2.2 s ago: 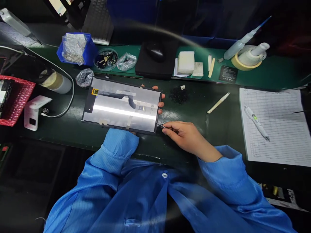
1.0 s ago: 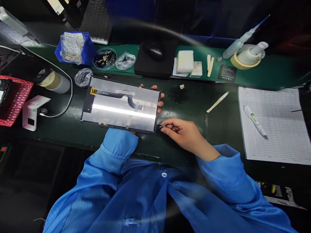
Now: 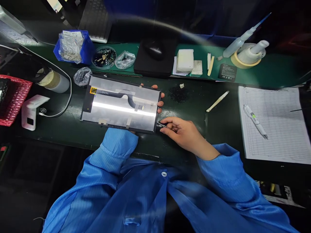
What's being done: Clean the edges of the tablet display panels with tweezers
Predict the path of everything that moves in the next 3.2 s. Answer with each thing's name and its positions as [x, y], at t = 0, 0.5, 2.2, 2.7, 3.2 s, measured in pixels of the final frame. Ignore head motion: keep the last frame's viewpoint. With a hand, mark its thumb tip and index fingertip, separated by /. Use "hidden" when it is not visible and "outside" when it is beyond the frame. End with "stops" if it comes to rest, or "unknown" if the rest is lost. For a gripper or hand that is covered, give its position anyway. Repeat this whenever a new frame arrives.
metal tweezers: [167, 127] [167, 127] [168, 127] [172, 125] [179, 118]
right hand: [162, 129]/[160, 126] [163, 128]/[159, 127] [162, 128]/[159, 128] [164, 127]/[161, 127] [175, 115]/[167, 118]

